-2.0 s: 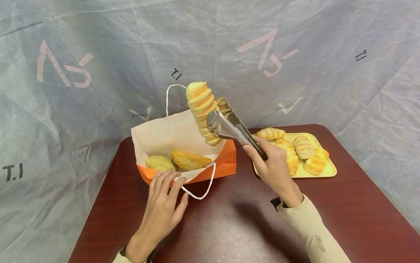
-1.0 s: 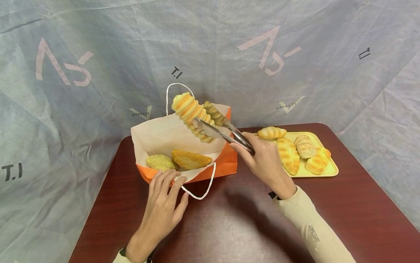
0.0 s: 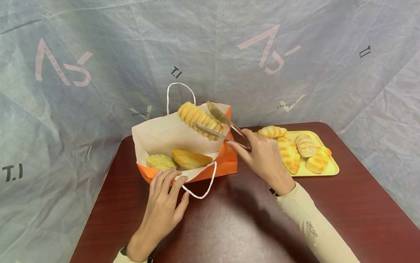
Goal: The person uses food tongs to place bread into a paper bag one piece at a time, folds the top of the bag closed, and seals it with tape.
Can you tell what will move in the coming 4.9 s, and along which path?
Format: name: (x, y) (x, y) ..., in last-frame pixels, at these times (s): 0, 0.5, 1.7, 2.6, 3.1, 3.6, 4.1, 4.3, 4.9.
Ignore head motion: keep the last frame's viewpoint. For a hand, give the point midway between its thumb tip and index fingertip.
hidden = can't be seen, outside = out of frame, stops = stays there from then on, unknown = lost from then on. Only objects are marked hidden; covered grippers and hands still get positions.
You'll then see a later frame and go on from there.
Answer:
metal food tongs: (224, 129) (229, 131) (282, 133) (284, 151) (282, 156) (283, 161) stops
ridged spiral bread: (200, 121) (217, 141) stops
right hand: (237, 142) (241, 143) (290, 148) (292, 164) (292, 167) (293, 171) (290, 177) (290, 178) (294, 180)

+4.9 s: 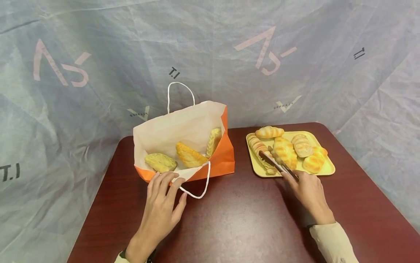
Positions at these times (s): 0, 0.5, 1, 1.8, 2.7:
metal food tongs: (278, 164) (280, 159) (283, 157) (290, 151) (267, 137)
long striped bread roll: (262, 153) (259, 146) (261, 140) (264, 125) (226, 104)
right hand: (290, 180) (290, 175) (292, 173) (299, 166) (280, 152)

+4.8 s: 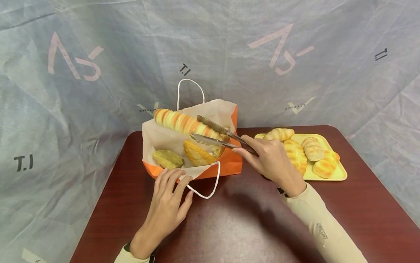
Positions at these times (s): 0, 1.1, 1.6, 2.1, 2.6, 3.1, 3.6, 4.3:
metal food tongs: (224, 138) (230, 144) (243, 144) (277, 139) (293, 145) (304, 156) (313, 169) (316, 175)
long striped bread roll: (189, 126) (198, 158) stops
right hand: (239, 147) (241, 157) (255, 155) (286, 154) (301, 161) (312, 170) (319, 184) (323, 190)

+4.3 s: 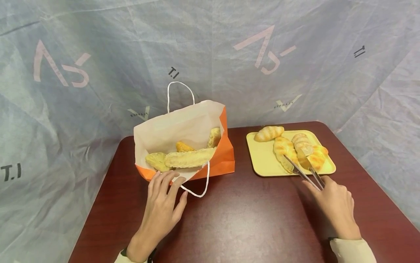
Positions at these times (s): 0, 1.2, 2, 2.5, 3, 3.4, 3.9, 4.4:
metal food tongs: (305, 169) (299, 168) (302, 165) (301, 161) (303, 159) (301, 158) (297, 154) (282, 150)
golden braided bread: (285, 154) (284, 154) (279, 140) (274, 131) (275, 125) (273, 121) (263, 112) (241, 107)
right hand: (312, 183) (310, 187) (312, 184) (312, 183) (311, 177) (310, 174) (305, 171) (291, 167)

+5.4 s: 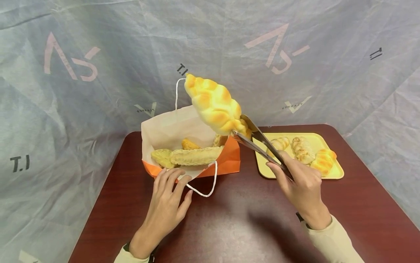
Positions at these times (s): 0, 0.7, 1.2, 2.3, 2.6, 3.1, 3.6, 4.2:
metal food tongs: (262, 146) (247, 144) (238, 143) (227, 146) (225, 150) (235, 148) (262, 142) (282, 146)
golden braided bread: (215, 106) (199, 109) (193, 112) (183, 125) (198, 154) stops
right hand: (274, 162) (259, 159) (251, 157) (239, 158) (237, 161) (245, 159) (274, 157) (292, 160)

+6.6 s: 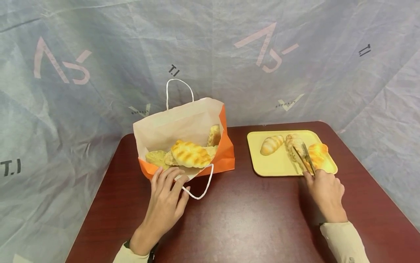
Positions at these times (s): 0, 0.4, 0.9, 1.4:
pale twisted bread: (295, 148) (293, 143) (292, 134) (290, 126)

